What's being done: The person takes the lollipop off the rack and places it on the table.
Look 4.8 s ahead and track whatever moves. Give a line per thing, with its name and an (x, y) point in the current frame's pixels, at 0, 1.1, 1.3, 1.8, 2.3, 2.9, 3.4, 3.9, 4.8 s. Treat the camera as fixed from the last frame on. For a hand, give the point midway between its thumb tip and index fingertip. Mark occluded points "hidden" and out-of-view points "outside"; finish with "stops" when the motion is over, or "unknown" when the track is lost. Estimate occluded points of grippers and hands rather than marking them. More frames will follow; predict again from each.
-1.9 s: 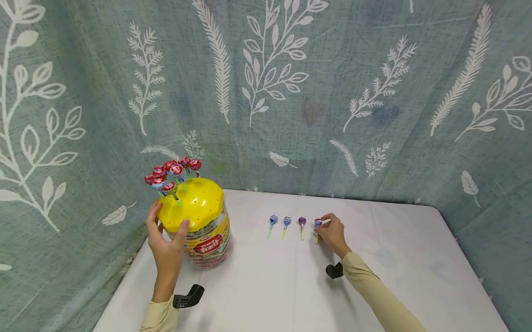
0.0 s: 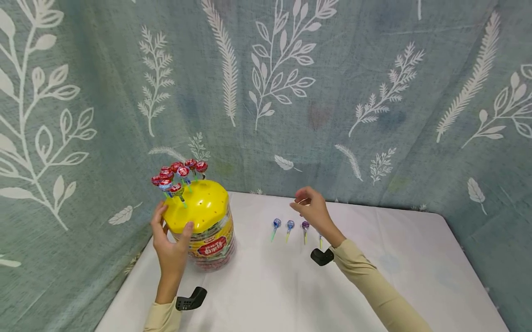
red lollipop with yellow stick: (202, 169) (202, 169) (202, 169) (202, 169) (200, 170) (216, 162) (240, 168) (260, 175) (298, 192)
right hand: (283, 200) (239, 180) (231, 176) (212, 172) (193, 172) (206, 163) (230, 169) (250, 177) (288, 193)

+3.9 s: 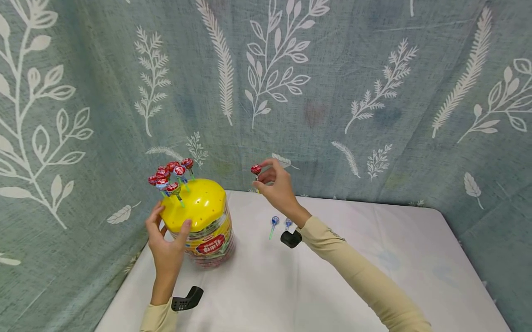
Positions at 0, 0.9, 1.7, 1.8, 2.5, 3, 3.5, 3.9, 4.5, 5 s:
red lollipop with yellow stick: (256, 172) (294, 188) (317, 203) (319, 204) (328, 220) (329, 228) stops
right hand: (247, 174) (285, 190) (308, 205) (310, 207) (320, 223) (321, 231) (322, 230) (325, 225) (309, 207) (282, 197)

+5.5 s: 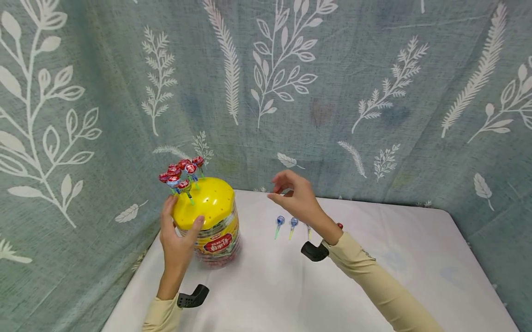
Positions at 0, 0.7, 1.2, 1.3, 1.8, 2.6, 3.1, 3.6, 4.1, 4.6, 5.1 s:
green lollipop with green stick: (184, 187) (184, 187) (184, 187) (184, 187) (182, 189) (186, 184) (202, 179) (241, 177) (274, 181) (300, 187) (319, 197)
right hand: (260, 189) (217, 189) (187, 189) (180, 191) (175, 190) (177, 184) (195, 179) (231, 179) (262, 183) (287, 190) (304, 199)

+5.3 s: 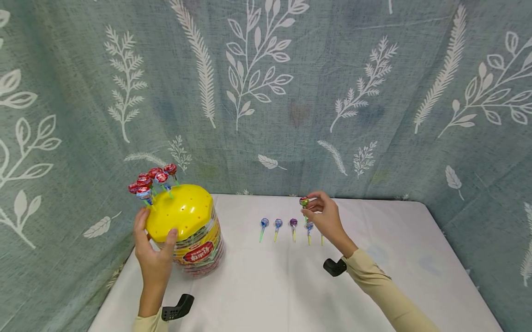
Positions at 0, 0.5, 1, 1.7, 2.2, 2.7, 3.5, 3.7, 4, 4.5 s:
green lollipop with green stick: (304, 204) (323, 214) (331, 220) (335, 228) (336, 234) stops
right hand: (294, 204) (313, 213) (322, 219) (328, 225) (331, 221) (311, 210) (272, 196) (263, 193) (248, 190) (223, 186)

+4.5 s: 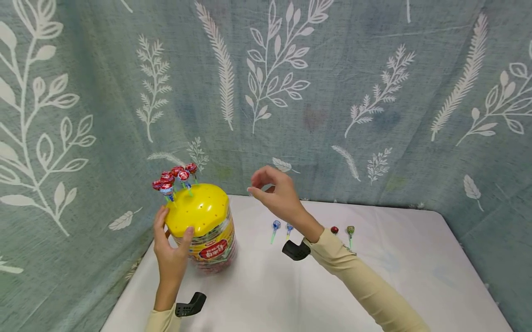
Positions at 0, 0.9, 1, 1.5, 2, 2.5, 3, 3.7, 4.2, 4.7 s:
blue lollipop with green stick: (185, 178) (185, 178) (185, 178) (188, 175) (189, 169) (212, 172) (230, 184) (250, 206) (259, 222) (267, 238)
right hand: (241, 186) (185, 177) (180, 179) (179, 175) (181, 167) (202, 172) (220, 185) (240, 206) (248, 222) (255, 237)

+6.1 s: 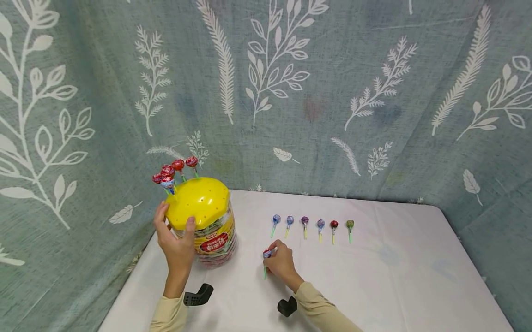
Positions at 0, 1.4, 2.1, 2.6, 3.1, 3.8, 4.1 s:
pink-red lollipop with green stick: (192, 164) (192, 164) (192, 164) (192, 164) (192, 164) (192, 158) (201, 155)
right hand: (259, 256) (245, 201) (226, 181) (209, 171) (188, 162) (183, 158) (193, 155)

